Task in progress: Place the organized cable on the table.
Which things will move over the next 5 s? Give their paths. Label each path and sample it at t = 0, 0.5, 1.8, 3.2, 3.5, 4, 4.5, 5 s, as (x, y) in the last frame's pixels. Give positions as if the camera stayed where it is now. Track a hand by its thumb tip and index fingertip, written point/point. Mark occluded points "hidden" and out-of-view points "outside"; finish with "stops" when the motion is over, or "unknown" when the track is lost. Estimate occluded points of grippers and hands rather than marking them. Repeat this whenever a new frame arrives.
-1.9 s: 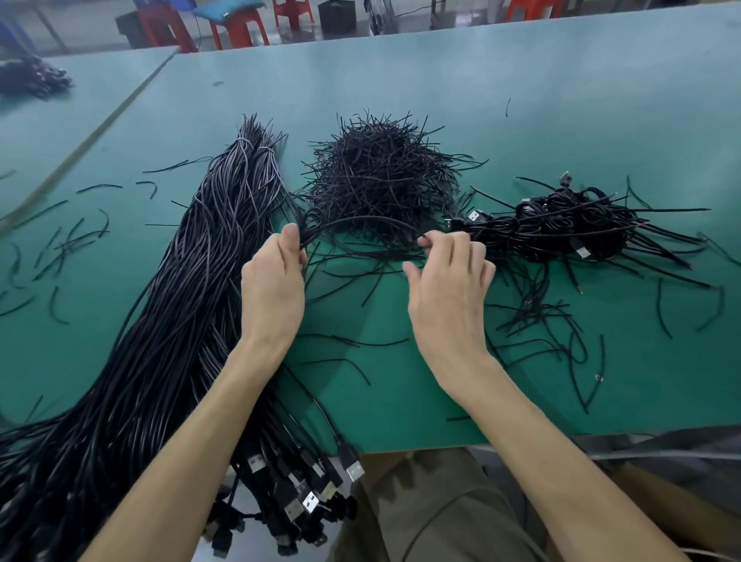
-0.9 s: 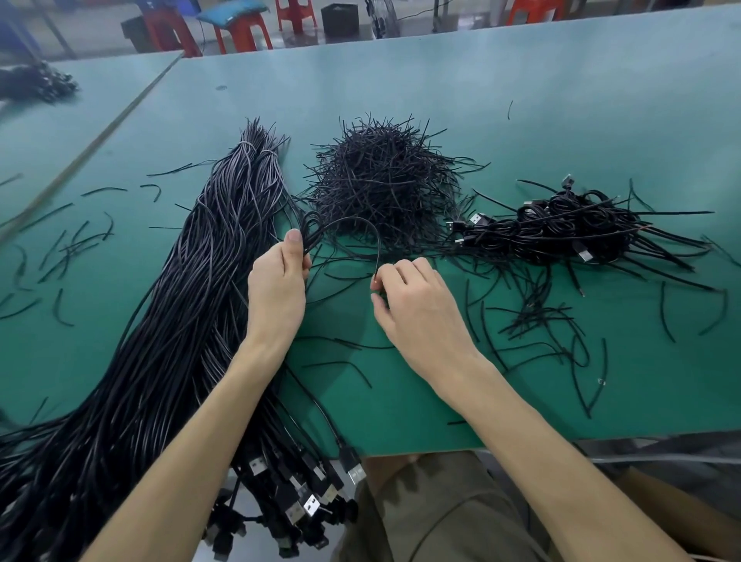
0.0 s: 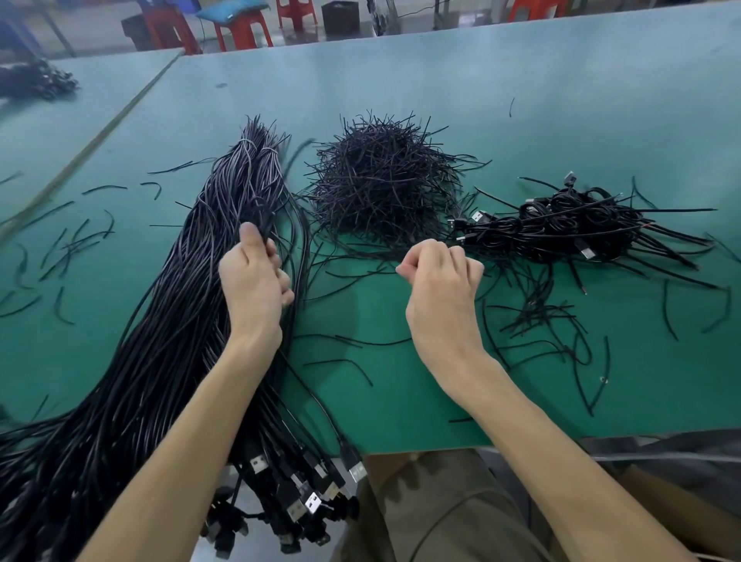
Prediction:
black USB cable: (262, 220) (321, 237) (365, 255) (372, 273) (369, 271) (365, 267) (375, 260) (378, 255)
black twist tie: (382, 271) (373, 255) (360, 278) hidden hidden hidden hidden hidden
left hand: (247, 224)/(275, 252) (309, 228)/(322, 269) (347, 244)/(341, 288) (357, 247)/(364, 303) (349, 247)/(337, 293) (347, 240)/(344, 293) (365, 276)/(380, 250) (371, 273)/(372, 249)
right hand: (428, 283)/(411, 272) (403, 258)/(398, 252) (369, 286)/(373, 286) (349, 298)/(360, 264) (363, 286)/(374, 286) (368, 283)/(387, 292) (389, 270)/(403, 281) (383, 272)/(389, 285)

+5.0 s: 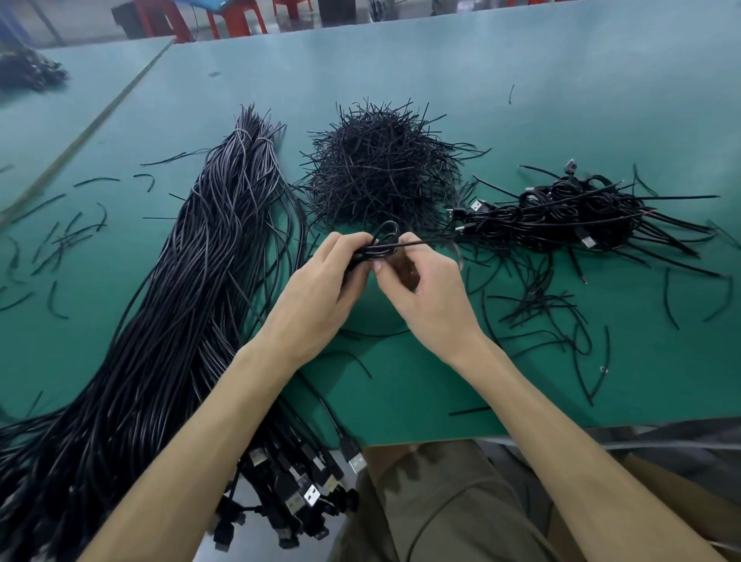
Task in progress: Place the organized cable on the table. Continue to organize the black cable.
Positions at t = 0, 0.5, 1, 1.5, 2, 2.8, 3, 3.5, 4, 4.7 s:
black USB cable: (375, 246) (372, 243) (369, 252) (370, 250) (363, 261) (356, 280) (358, 274) (367, 271) (369, 270) (383, 251)
left hand: (367, 264)/(369, 239) (361, 261)/(361, 240) (368, 268)/(373, 253) (366, 259)/(377, 265) (359, 253)/(366, 280) (352, 254)/(364, 265) (348, 241)/(364, 265) (351, 237)/(362, 261) (353, 243)/(347, 237) (375, 262)/(378, 242)
right hand: (380, 263)/(386, 276) (376, 269)/(388, 280) (388, 266)/(395, 274) (380, 271)/(388, 281) (379, 272)/(387, 282) (374, 283)/(381, 285) (365, 275)/(385, 283) (382, 277)/(390, 276) (382, 275)/(392, 274) (397, 256)/(413, 266)

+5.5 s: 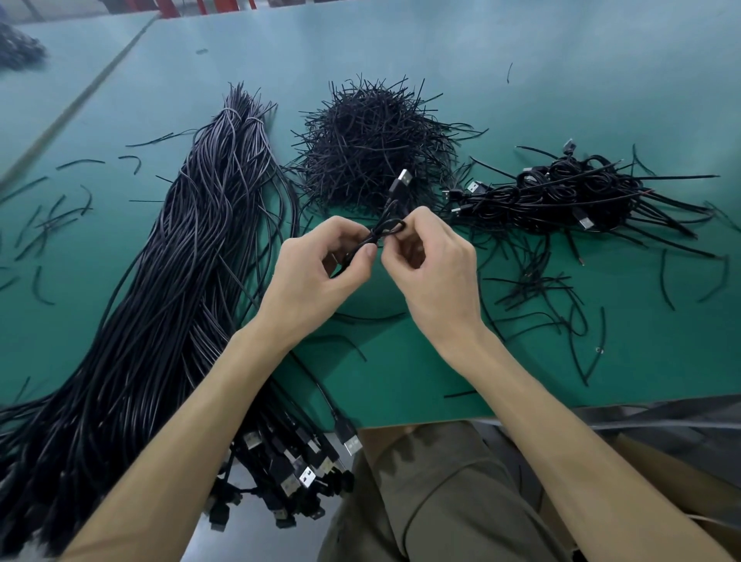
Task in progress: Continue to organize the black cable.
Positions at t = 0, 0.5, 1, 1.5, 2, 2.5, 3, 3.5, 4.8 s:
black USB cable: (377, 232) (376, 228) (369, 244) (366, 235) (356, 232) (363, 228) (355, 235) (369, 213) (571, 189)
left hand: (370, 247)/(370, 243) (374, 241)/(371, 177) (386, 264)/(385, 213) (368, 243)/(376, 233) (365, 229)/(356, 269) (360, 241)/(351, 232) (354, 239)/(355, 223) (334, 220)/(317, 204) (243, 243)/(227, 262)
right hand: (391, 237)/(407, 250) (390, 234)/(405, 251) (389, 236)/(404, 251) (387, 241)/(399, 251) (387, 241)/(396, 257) (383, 237)/(398, 251) (371, 247)/(372, 212) (405, 211)/(408, 211) (562, 196)/(585, 189)

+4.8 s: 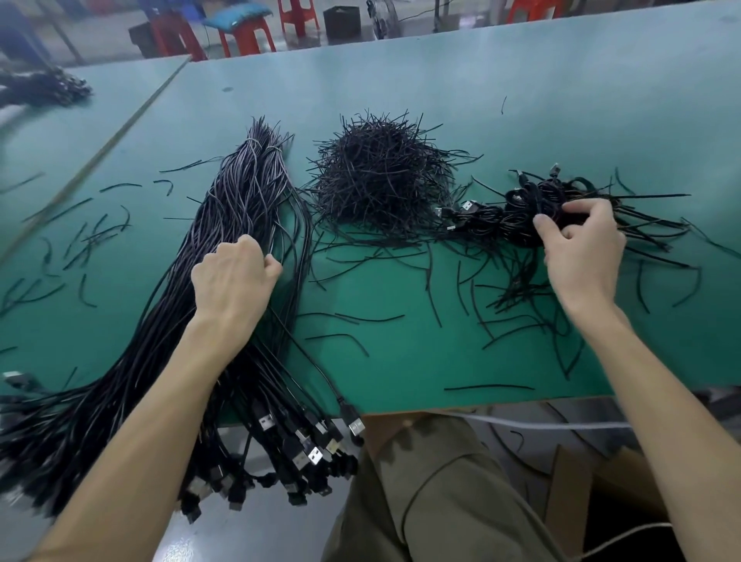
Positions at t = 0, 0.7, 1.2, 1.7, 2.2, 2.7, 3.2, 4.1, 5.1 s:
black USB cable: (269, 253) (285, 234) (365, 258) (335, 238) (335, 273) (326, 291) (316, 291) (340, 222) (330, 280)
left hand: (263, 253)/(248, 270) (281, 232)/(275, 245) (355, 251)/(353, 278) (316, 283)/(302, 316) (350, 261)/(349, 291) (341, 262)/(356, 273) (338, 290)/(295, 334) (266, 217)/(304, 223) (278, 191)/(285, 205)
right hand: (544, 212)/(565, 206) (484, 223)/(511, 186) (397, 257)/(366, 255) (394, 216)/(354, 204) (367, 232)/(394, 219) (305, 313)/(317, 325) (284, 326)/(290, 348) (395, 214)/(380, 225) (358, 292)/(371, 300)

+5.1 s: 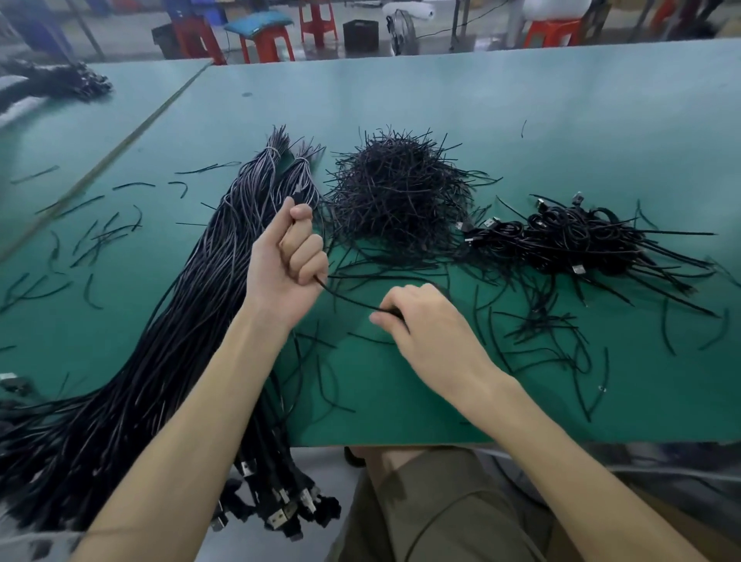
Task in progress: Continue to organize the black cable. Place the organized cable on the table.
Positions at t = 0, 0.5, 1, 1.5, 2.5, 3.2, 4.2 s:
black USB cable: (345, 299) (402, 280) (403, 288) (396, 259) (397, 292) (366, 279) (357, 263)
left hand: (298, 204)/(305, 219) (383, 253)/(389, 280) (400, 273)/(384, 318) (391, 256)/(416, 262) (388, 251)/(361, 290) (352, 232)/(330, 269) (330, 215)/(320, 242)
right hand: (373, 312)/(386, 321) (432, 261)/(439, 299) (422, 262)/(439, 307) (410, 256)/(407, 304) (390, 340)/(409, 348) (428, 299)/(437, 310) (378, 299)/(397, 338)

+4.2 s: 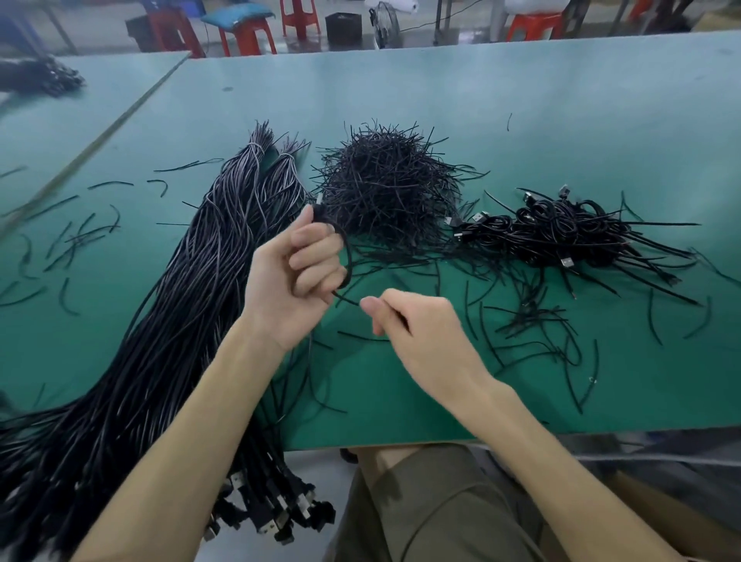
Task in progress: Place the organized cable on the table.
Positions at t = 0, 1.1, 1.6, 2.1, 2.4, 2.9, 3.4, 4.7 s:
black USB cable: (346, 262) (345, 263) (365, 256) (378, 269) (368, 270) (369, 269) (365, 269) (344, 240)
left hand: (318, 213)/(308, 241) (324, 216)/(342, 240) (360, 238)/(372, 268) (392, 262)/(383, 279) (384, 267)/(369, 265) (376, 266)/(373, 281) (363, 263)/(368, 268) (336, 238)/(346, 267)
right hand: (368, 298)/(389, 337) (354, 289)/(357, 304) (358, 288)/(365, 230) (419, 289)/(385, 277) (419, 289)/(392, 278) (404, 287)/(378, 266) (408, 290)/(379, 263) (406, 254)/(408, 259)

